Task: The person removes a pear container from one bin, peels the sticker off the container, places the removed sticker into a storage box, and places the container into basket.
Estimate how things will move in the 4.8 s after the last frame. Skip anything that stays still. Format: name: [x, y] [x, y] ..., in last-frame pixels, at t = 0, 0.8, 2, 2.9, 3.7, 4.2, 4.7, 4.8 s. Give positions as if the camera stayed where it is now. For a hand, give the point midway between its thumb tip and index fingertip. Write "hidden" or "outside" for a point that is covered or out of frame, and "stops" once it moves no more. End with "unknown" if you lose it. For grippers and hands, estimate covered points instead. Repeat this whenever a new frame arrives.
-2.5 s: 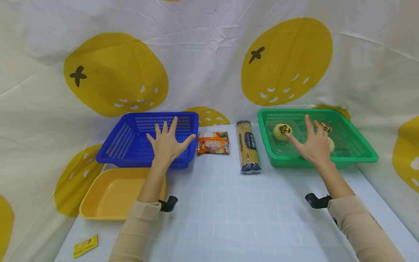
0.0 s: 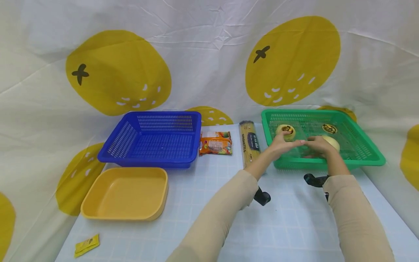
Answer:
clear plastic container with pear: [289, 136] [289, 134] [293, 128] [278, 137] [260, 159] [247, 171] [239, 177] [237, 179]
round black and yellow sticker: [287, 130] [288, 125] [291, 119] [278, 124] [254, 152] [240, 165] [232, 172] [231, 175]
left hand: [299, 136] [294, 134] [284, 129] [249, 128] [230, 140] [222, 159] [213, 173] [212, 176]
right hand: [306, 140] [307, 133] [322, 124] [306, 132] [282, 152] [270, 157] [268, 163] [266, 166]

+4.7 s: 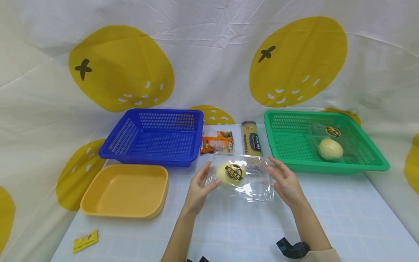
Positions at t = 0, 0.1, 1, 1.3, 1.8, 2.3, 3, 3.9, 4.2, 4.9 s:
clear plastic container with pear: [240, 178] [239, 179] [232, 193] stops
round black and yellow sticker: [234, 172] [233, 175] [225, 190] stops
left hand: [214, 173] [213, 176] [205, 191] [205, 191] [205, 190] [207, 188] [218, 180] [221, 184] [221, 184] [223, 189]
right hand: [270, 164] [268, 167] [256, 183] stops

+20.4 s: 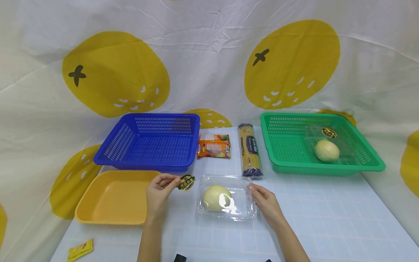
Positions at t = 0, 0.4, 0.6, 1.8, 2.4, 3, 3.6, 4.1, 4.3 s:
round black and yellow sticker: [186, 183] [156, 182] [140, 182] [116, 180] [115, 184] [114, 183] [113, 183] [110, 181] hidden
left hand: [176, 182] [144, 181] [127, 181] [107, 184] stops

